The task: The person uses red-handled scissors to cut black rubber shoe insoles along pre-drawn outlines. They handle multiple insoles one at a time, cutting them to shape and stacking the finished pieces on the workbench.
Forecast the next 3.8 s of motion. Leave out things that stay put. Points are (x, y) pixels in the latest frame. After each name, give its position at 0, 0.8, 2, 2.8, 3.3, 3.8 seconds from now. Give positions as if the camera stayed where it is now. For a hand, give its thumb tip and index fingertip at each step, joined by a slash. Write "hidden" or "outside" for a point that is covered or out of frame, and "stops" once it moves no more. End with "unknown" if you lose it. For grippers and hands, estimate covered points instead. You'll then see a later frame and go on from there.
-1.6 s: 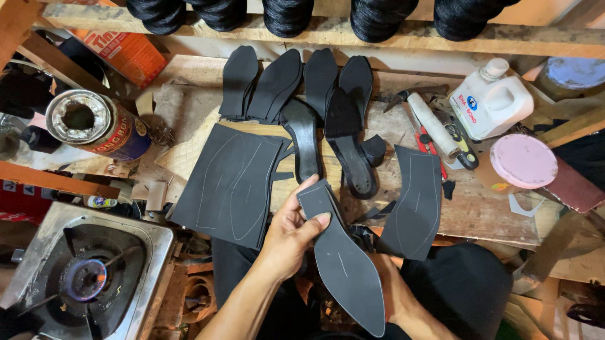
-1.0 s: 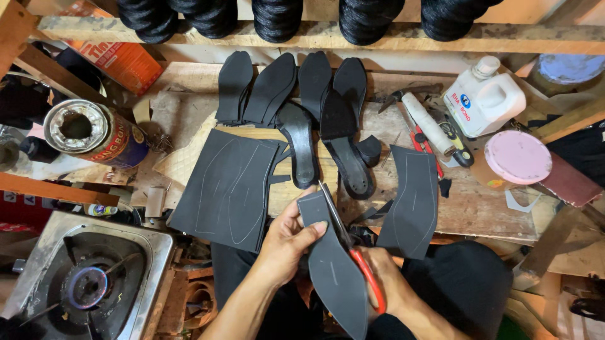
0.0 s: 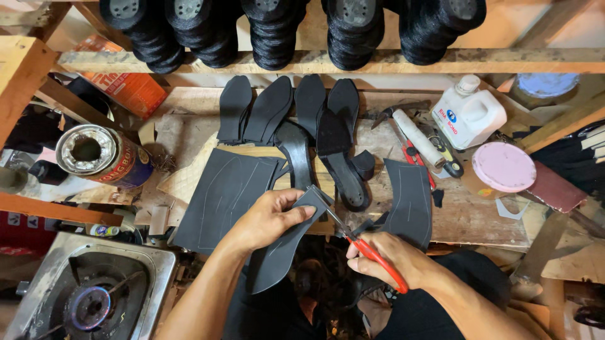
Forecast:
black rubber insole cutout: (284, 243) (282, 246) (297, 244) (253, 209) stops
red-handled scissors: (361, 246) (361, 252) (402, 190) (408, 193) stops
left hand: (310, 212)/(315, 212) (313, 216)/(319, 215) (319, 211)/(324, 208) (259, 160)/(255, 155) (252, 161)/(252, 159) (251, 161)/(253, 158)
right hand: (352, 266)/(359, 263) (352, 267)/(366, 269) (400, 197)/(420, 199) (346, 200)/(353, 187) (341, 203)/(354, 186) (371, 190)/(367, 182)

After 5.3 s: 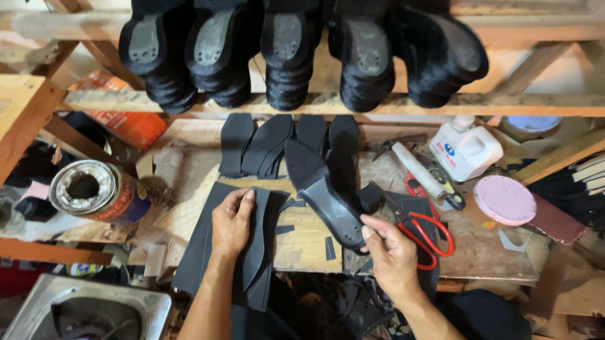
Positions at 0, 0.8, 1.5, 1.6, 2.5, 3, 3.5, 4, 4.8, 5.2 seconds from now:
black rubber insole cutout: (254, 240) (254, 240) (298, 253) (315, 262) (388, 236) (352, 223) (328, 233) (324, 241) (332, 254) (337, 247)
black shoe sole base: (324, 195) (374, 35) (368, 57) (368, 57) (368, 57) (368, 57) (368, 57) hidden hidden hidden
black pointed shoe sole base: (344, 175) (344, 175) (344, 175) (344, 175) (337, 197) (294, 220) (320, 237) (320, 242) (337, 265) (343, 261)
left hand: (252, 193)/(254, 190) (253, 189)/(255, 187) (300, 213)/(303, 201) (320, 221)/(324, 210) (332, 167)/(314, 156) (298, 217)/(295, 196) (295, 236)/(290, 209) (297, 243)/(296, 222) (299, 225)/(306, 216) (307, 216)/(314, 207)
right hand: (366, 232)/(364, 219) (411, 78)/(414, 58) (340, 237)/(337, 225) (344, 233)/(342, 222) (431, 220)/(430, 213) (401, 262)/(397, 230) (376, 256)/(371, 231) (370, 261)/(364, 236) (362, 270)/(345, 249) (358, 265)/(345, 249)

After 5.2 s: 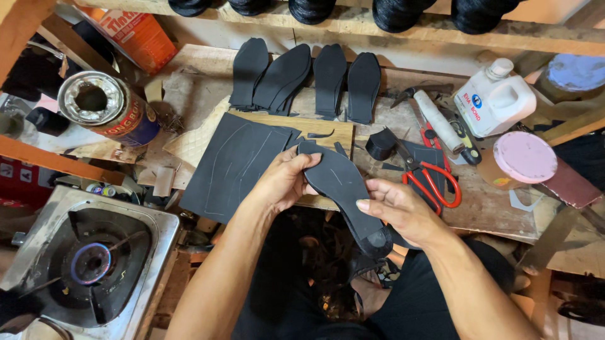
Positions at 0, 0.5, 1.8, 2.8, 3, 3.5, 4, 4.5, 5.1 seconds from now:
black rubber insole cutout: (342, 189) (330, 200) (334, 218) (341, 217) (343, 208) (353, 197) (343, 192) (340, 192) (349, 185)
black pointed shoe sole base: (347, 202) (336, 211) (336, 223) (343, 223) (349, 220) (356, 208) (349, 205) stops
left hand: (316, 155)/(324, 148) (309, 167)/(318, 151) (310, 201)/(303, 166) (314, 198)/(313, 165) (313, 179)/(313, 154) (321, 167)/(329, 162) (346, 205)/(315, 148) (344, 204)/(306, 146) (335, 201)/(292, 158)
right hand: (362, 207)/(350, 193) (351, 229)/(350, 201) (361, 246)/(359, 219) (371, 247)/(369, 221) (372, 234)/(365, 210) (375, 216)/(366, 187) (367, 218)/(364, 188) (363, 217)/(360, 188) (371, 213)/(363, 188)

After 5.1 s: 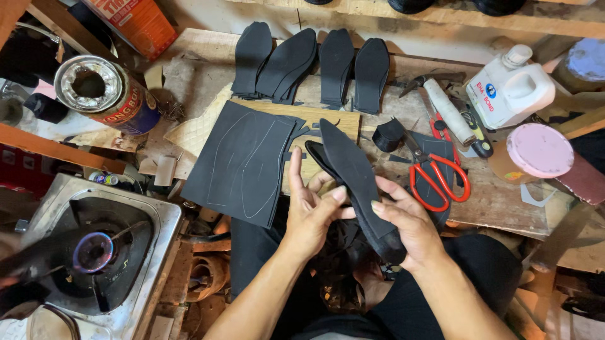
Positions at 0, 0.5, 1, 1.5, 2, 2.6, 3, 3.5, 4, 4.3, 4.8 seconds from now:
black rubber insole cutout: (354, 177) (354, 178) (355, 177) (356, 174) (353, 172) (346, 172) (346, 166) (346, 152) (347, 157) (346, 196) (321, 174)
black pointed shoe sole base: (354, 200) (354, 202) (355, 202) (357, 197) (356, 193) (353, 189) (351, 182) (350, 172) (369, 173) stops
left hand: (340, 193)/(296, 149) (351, 206)/(305, 152) (351, 209)/(308, 151) (350, 208)/(315, 154) (348, 205)/(317, 153) (338, 186)/(319, 151) (340, 175)/(328, 148) (340, 154)/(334, 136) (314, 145)/(287, 125) (337, 187)/(334, 156) (316, 169)/(318, 150)
right hand: (376, 206)/(368, 180) (376, 208)/(366, 183) (376, 208)/(368, 181) (375, 206)/(376, 176) (371, 203)/(374, 174) (367, 203)/(371, 172) (364, 195)/(368, 165) (365, 174)/(373, 150) (363, 186)/(372, 160) (367, 209)/(364, 180) (425, 189)/(440, 162)

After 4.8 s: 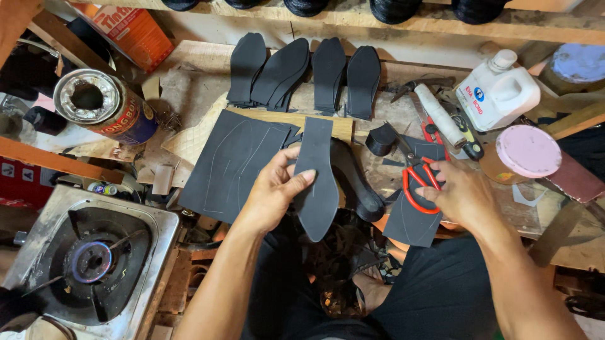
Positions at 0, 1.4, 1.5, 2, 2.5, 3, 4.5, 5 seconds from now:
black rubber insole cutout: (316, 179) (336, 186) (336, 188) (337, 188) (338, 191) (343, 198) (351, 214) (357, 226)
red-handled scissors: (417, 176) (381, 233) (382, 235) (383, 235) (386, 238) (385, 236) (391, 261) (395, 278)
left hand: (311, 175)/(312, 156) (333, 183)/(334, 158) (333, 184)/(334, 159) (333, 185)/(333, 159) (335, 187)/(334, 161) (339, 191)/(340, 167) (342, 195)/(336, 165) (344, 196)/(339, 166)
right hand: (420, 191)/(433, 165) (371, 253)/(370, 246) (371, 254)/(372, 249) (372, 256)/(373, 250) (376, 257)/(382, 262) (374, 255)/(367, 251) (365, 257)/(367, 255) (360, 261)/(360, 253)

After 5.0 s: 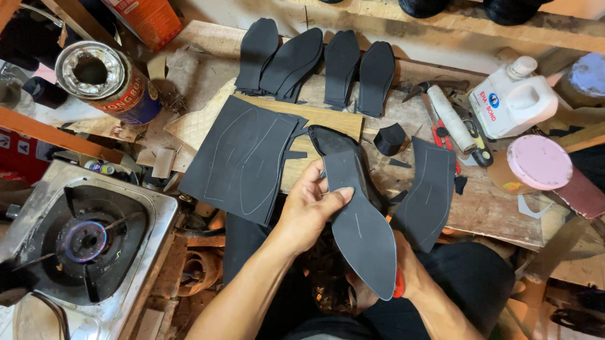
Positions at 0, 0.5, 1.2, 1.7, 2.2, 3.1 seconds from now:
black rubber insole cutout: (359, 225) (361, 228) (330, 210) (341, 241) (416, 153) (372, 175)
red-handled scissors: (398, 281) (416, 237) (436, 190) (447, 190) stops
black pointed shoe sole base: (350, 163) (350, 163) (350, 163) (350, 163) (350, 163) (346, 176)
left hand: (349, 194)/(345, 163) (346, 195)/(341, 166) (337, 189)/(338, 161) (356, 234)/(367, 216) (339, 180)/(339, 160) (328, 174)/(326, 163)
right hand: (359, 260)/(359, 252) (367, 245)/(359, 241) (422, 194)/(443, 201) (391, 212)/(386, 197) (470, 203)/(473, 175) (349, 217)/(350, 205)

